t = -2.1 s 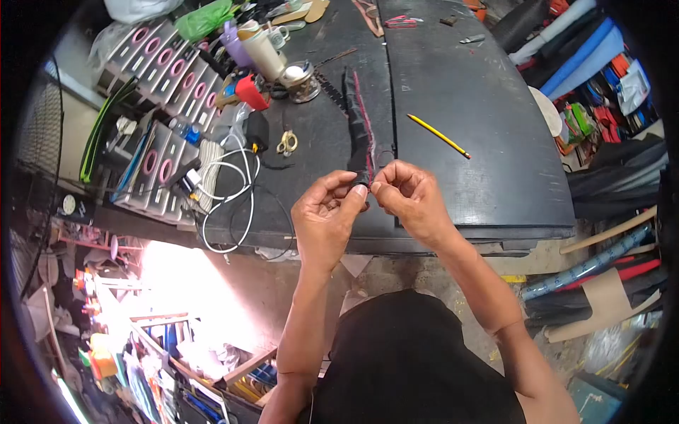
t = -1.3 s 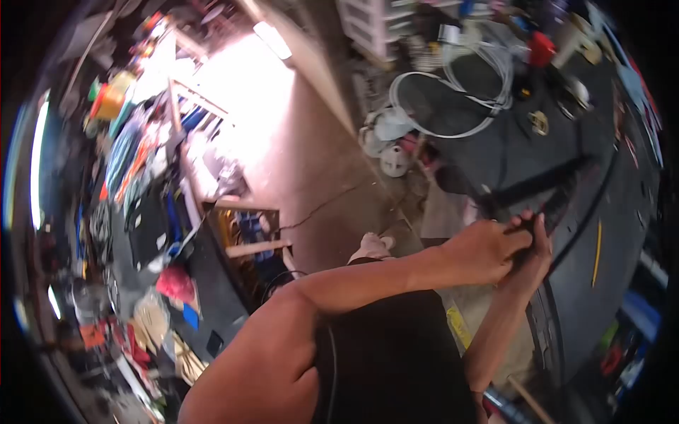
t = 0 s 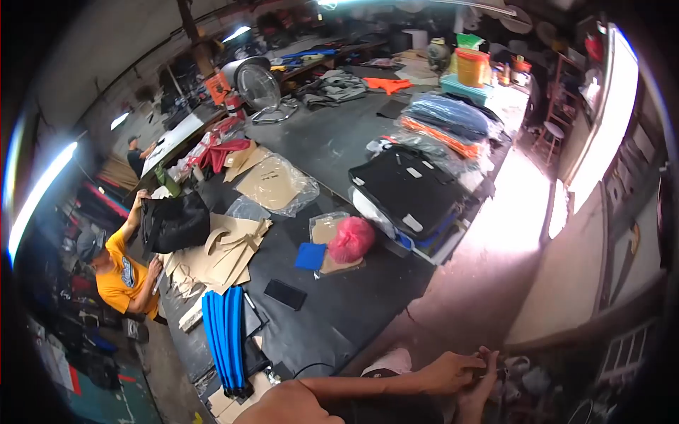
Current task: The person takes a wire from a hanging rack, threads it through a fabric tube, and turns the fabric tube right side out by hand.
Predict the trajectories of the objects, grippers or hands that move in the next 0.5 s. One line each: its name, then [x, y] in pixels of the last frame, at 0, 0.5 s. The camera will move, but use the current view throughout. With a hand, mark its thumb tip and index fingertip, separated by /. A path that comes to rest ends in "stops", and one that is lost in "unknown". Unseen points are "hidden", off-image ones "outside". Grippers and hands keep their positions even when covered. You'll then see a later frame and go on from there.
left hand: [469, 378]/[482, 366] [466, 258]/[471, 268]
right hand: [500, 354]/[485, 349] [486, 248]/[483, 244]

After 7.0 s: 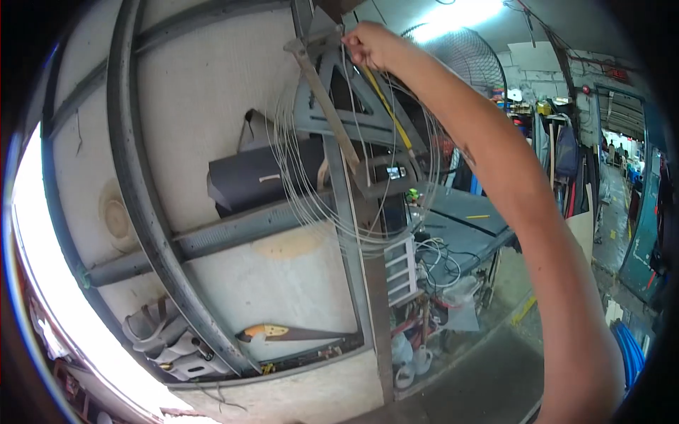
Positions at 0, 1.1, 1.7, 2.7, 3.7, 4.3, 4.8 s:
black fabric tube with pink seam: hidden [331, 207] [300, 221] [307, 236] [485, 333] [557, 320] [564, 288]
long thin metal wire: [355, 114] [355, 115] [357, 112] [461, 160] [500, 281] [567, 278] [566, 271]
left hand: outside/[304, 423] [326, 69]/[331, 38] [322, 72]/[329, 48] [313, 112]/[305, 107] [484, 325]/[480, 339] [554, 296]/[547, 312] [562, 272]/[561, 288]
right hand: [345, 33]/[343, 37] [354, 45]/[351, 47] [350, 32]/[348, 37] [502, 15]/[500, 20] [531, 230]/[522, 226] [589, 246]/[583, 245] [586, 244]/[582, 243]

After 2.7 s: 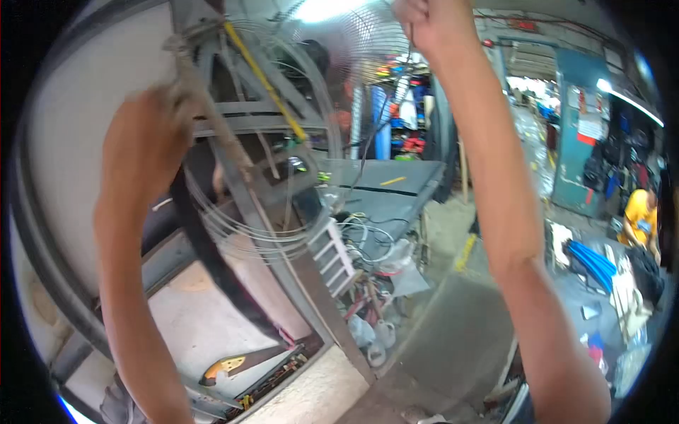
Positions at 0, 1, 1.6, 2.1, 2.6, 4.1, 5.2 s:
black fabric tube with pink seam: [217, 267] [446, 298] [514, 261] [508, 229] [493, 201] [488, 186] [467, 189]
long thin metal wire: [376, 127] [446, 244] [510, 220] [505, 212] [494, 185] [485, 173] [470, 179]
left hand: [187, 109]/[179, 106] [443, 290]/[443, 304] [503, 240]/[500, 256] [502, 215]/[504, 229] [489, 193]/[489, 205] [490, 184]/[487, 187] [463, 187]/[463, 191]
right hand: outside [464, 184]/[454, 182] [525, 184]/[518, 185] [518, 183]/[514, 183] [504, 163]/[501, 162] [481, 155]/[478, 155] [472, 165]/[471, 164]

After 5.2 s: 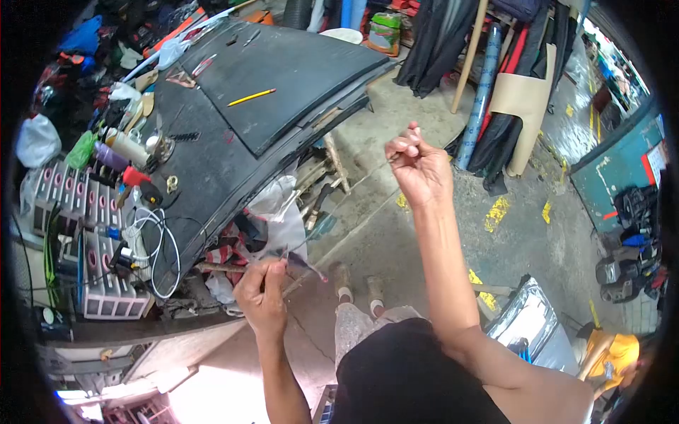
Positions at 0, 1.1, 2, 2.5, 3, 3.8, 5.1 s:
black fabric tube with pink seam: [298, 261] outside [334, 44] [344, 39] [350, 40] [346, 37] [276, 33]
long thin metal wire: [348, 207] hidden [360, 93] [374, 87] [372, 81] [360, 72] [272, 69]
left hand: [275, 262]/[279, 265] outside [343, 67]/[353, 68] [351, 59]/[363, 60] [363, 57]/[369, 66] [351, 49]/[361, 52] [256, 44]/[265, 50]
right hand: [413, 131]/[412, 124] [376, 85]/[370, 83] [370, 98]/[372, 103] [378, 89]/[380, 91] [379, 85]/[379, 85] [361, 72]/[360, 77] [276, 71]/[276, 75]

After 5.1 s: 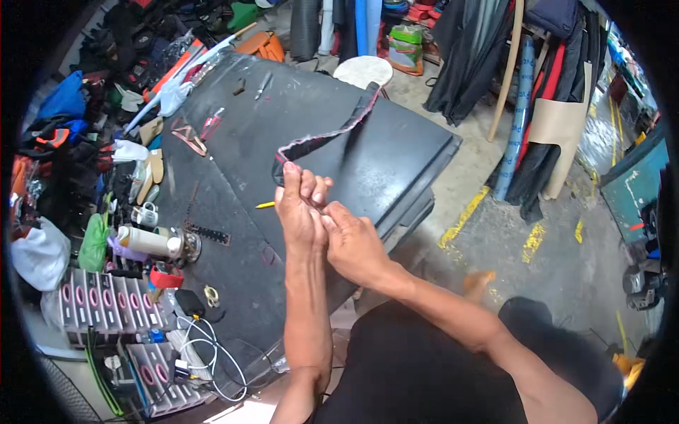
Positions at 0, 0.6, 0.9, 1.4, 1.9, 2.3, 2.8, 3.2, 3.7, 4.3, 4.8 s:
black fabric tube with pink seam: [313, 143] [346, 115] [359, 117] [366, 108] [372, 110] [370, 113] [385, 113] [384, 111] [390, 124] [386, 124] [356, 122]
long thin metal wire: [320, 211] [365, 191] [375, 192] [392, 174] [390, 185] [387, 184] [410, 179] [407, 185] [406, 193] [418, 193] [399, 201]
left hand: [286, 168]/[302, 177] [319, 133]/[338, 125] [343, 128]/[360, 126] [372, 128]/[393, 128] [360, 120]/[381, 121] [368, 120]/[377, 137] [373, 113]/[395, 115] [370, 121]/[391, 122] [388, 132]/[392, 159] [386, 124]/[394, 130] [350, 138]/[367, 134]
right hand: [328, 218]/[328, 219] [380, 201]/[380, 204] [387, 207]/[385, 206] [407, 184]/[404, 183] [406, 200]/[406, 202] [398, 197]/[397, 196] [423, 188]/[419, 188] [421, 198]/[421, 198] [416, 203]/[417, 205] [436, 202]/[435, 206] [413, 210]/[414, 212]

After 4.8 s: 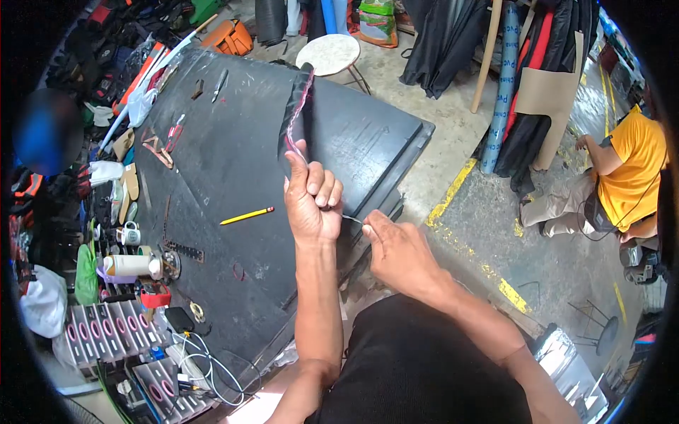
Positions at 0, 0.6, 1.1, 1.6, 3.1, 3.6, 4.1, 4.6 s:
black fabric tube with pink seam: [289, 138] [283, 136] [299, 135] [316, 130] [296, 121] [294, 131] [288, 127] [278, 131]
long thin metal wire: [353, 219] [356, 221] [357, 219] [353, 215] [339, 195] [336, 205] [330, 201] [315, 204]
left hand: [284, 158]/[305, 149] [276, 154]/[295, 141] [291, 155]/[313, 143] [314, 152]/[336, 161] [286, 129]/[306, 128] [293, 141]/[309, 149] [269, 136]/[290, 139] [270, 147]/[290, 153]
right hand: [370, 229]/[373, 229] [382, 236]/[384, 235] [373, 235]/[375, 234] [365, 227]/[367, 228] [358, 203]/[361, 207] [350, 211]/[351, 216] [350, 208]/[352, 216] [328, 211]/[329, 217]

